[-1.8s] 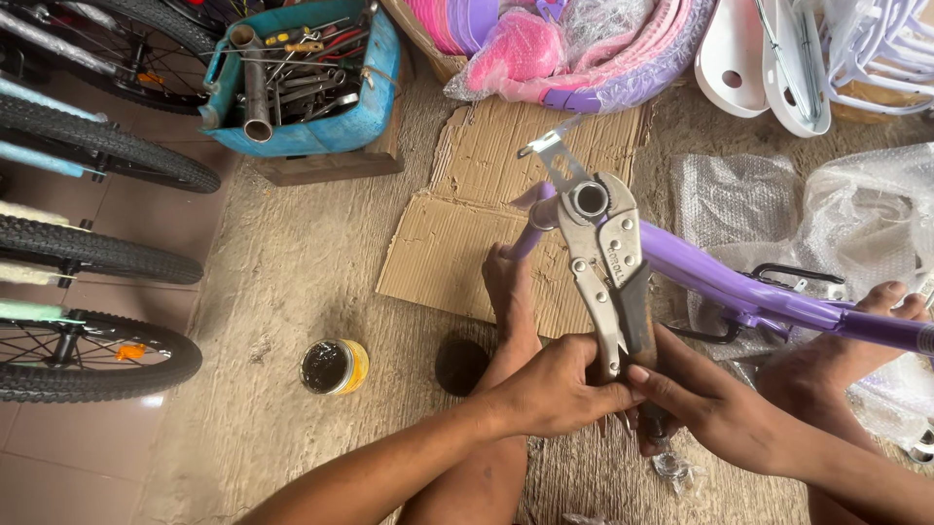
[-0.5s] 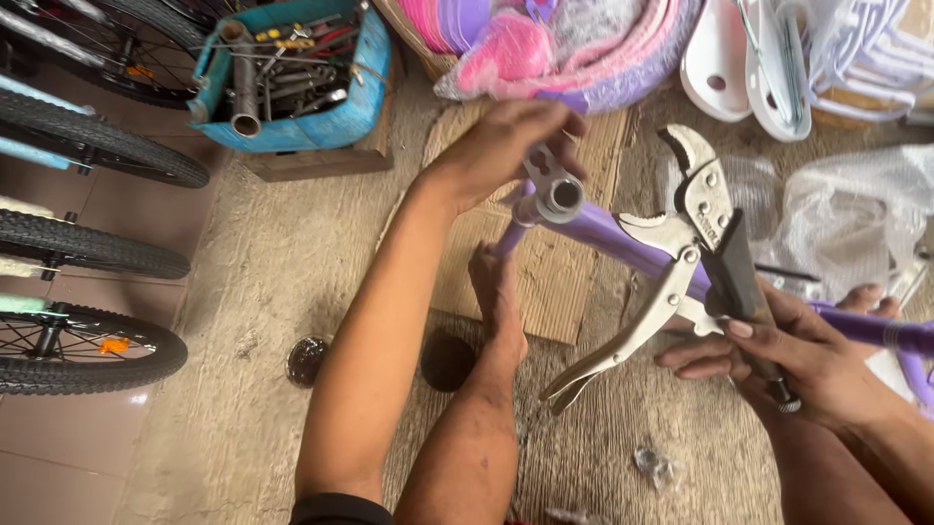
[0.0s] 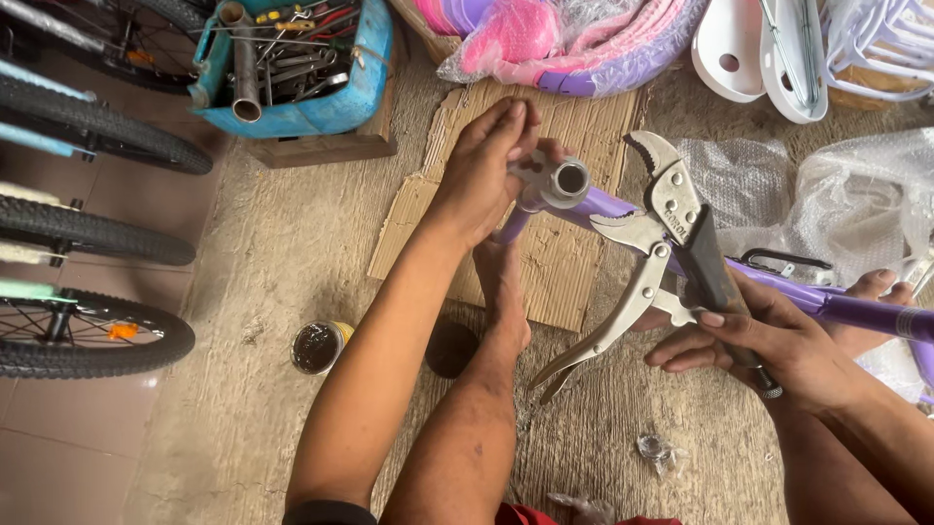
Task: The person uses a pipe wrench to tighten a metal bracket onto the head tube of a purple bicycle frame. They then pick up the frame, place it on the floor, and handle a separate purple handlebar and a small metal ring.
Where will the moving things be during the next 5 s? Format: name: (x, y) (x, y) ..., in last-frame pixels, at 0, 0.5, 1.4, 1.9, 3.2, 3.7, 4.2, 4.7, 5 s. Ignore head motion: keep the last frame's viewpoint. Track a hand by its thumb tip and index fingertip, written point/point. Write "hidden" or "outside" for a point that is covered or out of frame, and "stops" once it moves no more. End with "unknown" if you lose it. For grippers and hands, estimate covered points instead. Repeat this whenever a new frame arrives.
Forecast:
silver locking pliers with black grip: (677, 260) (667, 259) (648, 250) (631, 256) (622, 267) (620, 272) (621, 280) stops
left hand: (516, 104)/(542, 120) (537, 133)/(545, 111) (543, 166)/(519, 133) (590, 347)/(569, 342) (603, 329)/(614, 363) (608, 335)/(621, 375) (613, 348)/(617, 390) stops
right hand: (713, 317)/(675, 277) (706, 316)/(674, 273) (674, 324)/(635, 251) (667, 330)/(628, 262) (651, 346)/(624, 304) (653, 355)/(618, 306) (656, 372)/(625, 316) (655, 371)/(624, 319) (653, 370)/(622, 323)

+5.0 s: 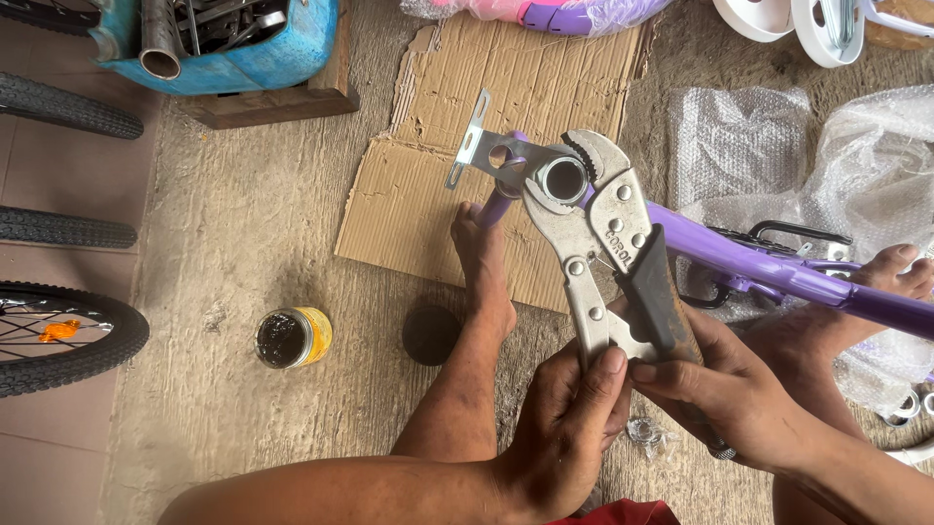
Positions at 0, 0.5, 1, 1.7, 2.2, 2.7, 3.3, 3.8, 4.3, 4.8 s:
left hand: (611, 355)/(611, 403) (605, 355)/(597, 408) (605, 352)/(609, 398) (621, 354)/(636, 384) (623, 359)/(642, 380) (627, 348)/(638, 390) (624, 350)/(631, 395) (625, 347)/(638, 392) (645, 362)/(679, 383) (670, 374)/(673, 357)
right hand: (650, 371)/(616, 314) (648, 377)/(618, 317) (644, 378)/(613, 319) (640, 382)/(622, 291) (648, 385)/(633, 308) (649, 371)/(627, 296) (650, 379)/(624, 308) (647, 383)/(630, 296) (653, 344)/(641, 292) (676, 353)/(666, 326)

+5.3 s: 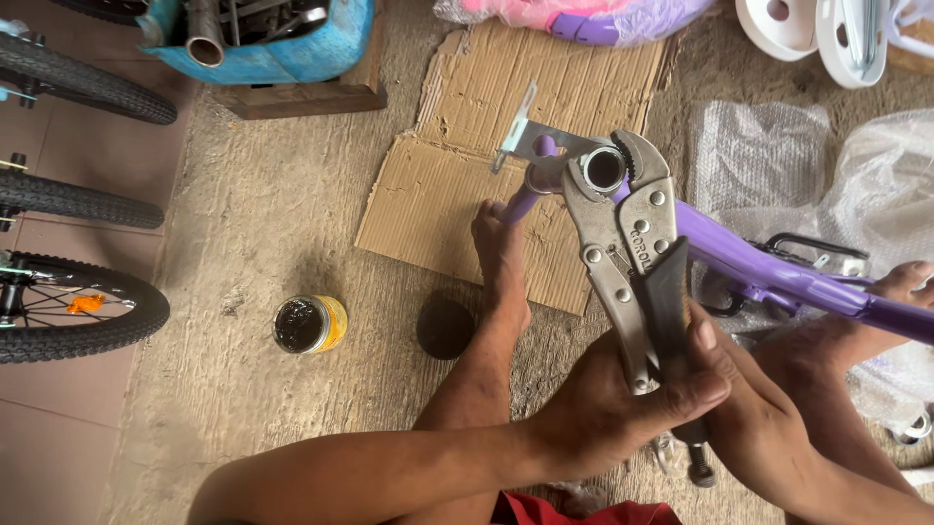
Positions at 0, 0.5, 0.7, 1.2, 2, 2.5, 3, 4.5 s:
silver locking pliers with black grip: (633, 270) (542, 242) (516, 198) (538, 46) (629, 242) (501, 192) (666, 90) (624, 71)
silver headset lock nut: (604, 169) (612, 158) (619, 148) (599, 143) (583, 142) (610, 151) hidden hidden
left hand: (703, 384)/(687, 376) (515, 358)/(496, 297) (449, 267)/(427, 209) (503, 182)/(510, 201) (717, 420)/(707, 419) (487, 294)/(431, 250) outside outside
right hand: (715, 343)/(670, 316) (713, 299)/(653, 261) (700, 295)/(649, 257) (704, 274)/(679, 237) outside/(922, 174) (771, 240)/(737, 211) (862, 198)/(799, 180) outside/(865, 180)

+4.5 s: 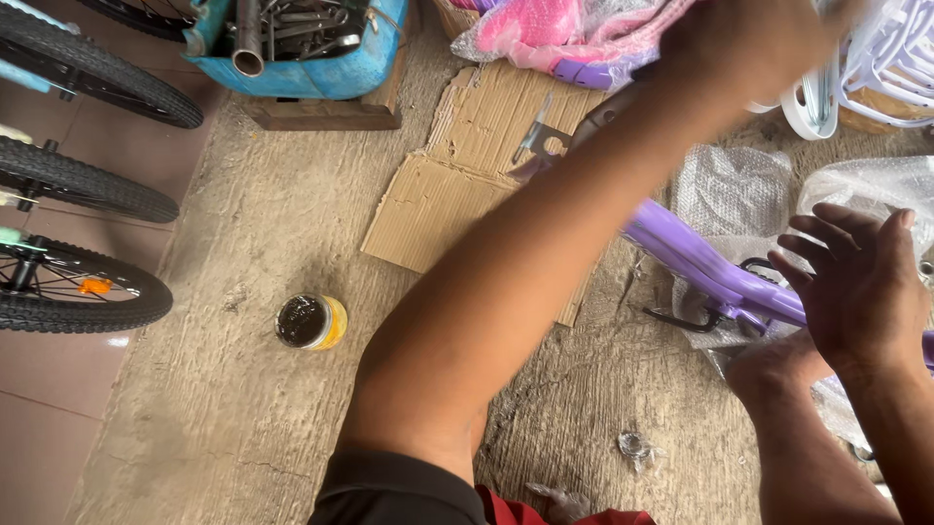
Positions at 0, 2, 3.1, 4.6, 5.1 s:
silver locking pliers with black grip: (616, 109) (601, 266) (507, 134) (555, 89) (608, 88)
slotted metal bracket: (546, 140) (546, 140) (546, 140) (604, 92) (550, 116)
silver headset lock nut: hidden (620, 171) (603, 166) (603, 178) (593, 181)
left hand: (870, 43)/(800, 32) (613, 456)/(587, 402) (446, 173)/(441, 40) (526, 27)/outside unknown

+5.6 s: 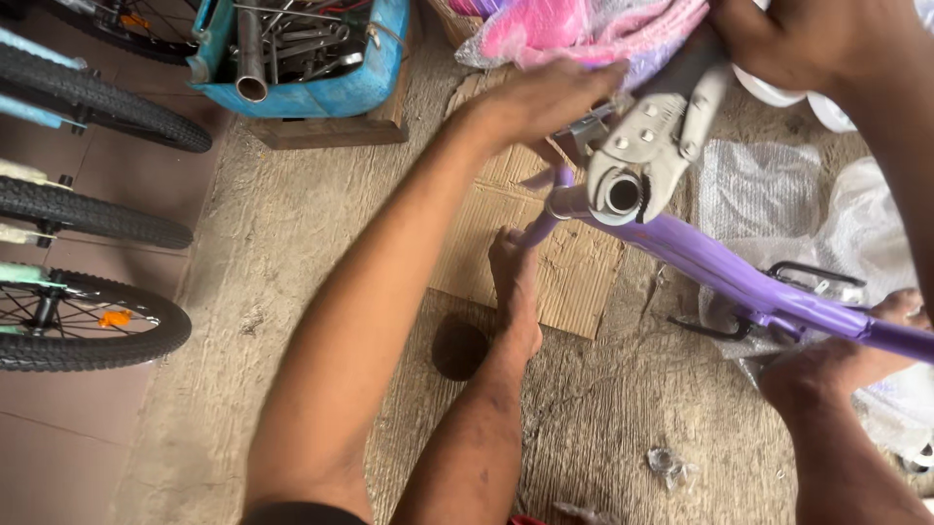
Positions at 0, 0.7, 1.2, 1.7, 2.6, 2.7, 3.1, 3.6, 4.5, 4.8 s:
silver locking pliers with black grip: (672, 137) (730, 186) (744, 219) (703, 263) (677, 267) (678, 269) (664, 278) (678, 277) (686, 282) (660, 257)
purple bicycle frame with fork: (733, 277) (733, 277) (733, 277) (733, 277) (752, 278) (750, 277) (752, 277) (759, 281) (782, 283) (789, 277)
slotted metal bracket: (591, 131) (584, 165) (600, 160) (592, 165) (619, 146) stops
silver headset lock nut: (622, 189) (636, 183) (656, 176) (651, 183) (657, 179) (659, 181) (649, 187) (653, 187) (687, 181) (698, 154)
left hand: (625, 59)/(621, 89) (618, 89)/(591, 124) (639, 65)/(596, 124) (630, 67)/(596, 126) (607, 153)/(623, 176) (611, 164)/(621, 166) (606, 177)/(611, 173) (590, 222)/(574, 180) (604, 207)/(595, 213) (602, 206)/(594, 172)

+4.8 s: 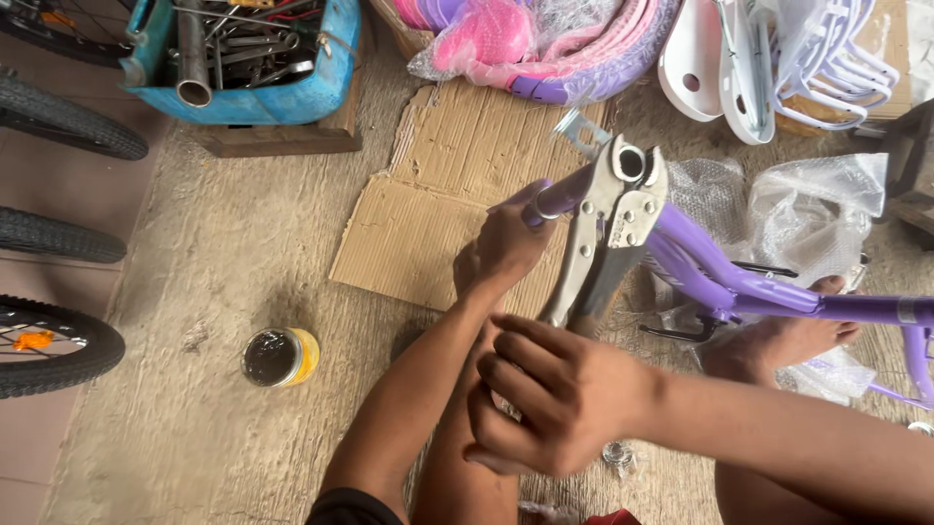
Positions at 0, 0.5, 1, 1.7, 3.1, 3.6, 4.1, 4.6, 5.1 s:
silver locking pliers with black grip: (601, 255) (601, 239) (601, 133) (571, 214) (615, 348) (644, 366) (634, 377) (630, 411) (639, 431)
purple bicycle frame with fork: (715, 274) (713, 278) (927, 290) (733, 278) (714, 277) (728, 246) (722, 273) (732, 277) (732, 277)
slotted metal bracket: (584, 133) (584, 133) (584, 133) (584, 133) (552, 158) (627, 127) (593, 185) (597, 200) (597, 200)
silver headset lock nut: (630, 162) (635, 161) (638, 140) (637, 188) (592, 196) (676, 152) (639, 206) (636, 221) (636, 221)
left hand: (552, 212)/(543, 181) (572, 227)/(565, 213) (551, 228)/(543, 208) (557, 246)/(552, 219) (542, 220)/(538, 192) (568, 215)/(557, 186) (563, 230)/(553, 239) (538, 350)/(509, 290) (577, 464)/(618, 378)
right hand: (468, 446)/(494, 391) (470, 372)/(482, 357) (381, 119)/(404, 113) (402, 220)/(403, 201) (640, 374)/(607, 342) (661, 365)/(674, 350) (632, 403)/(622, 369) (649, 434)/(651, 441) outside/(673, 486)

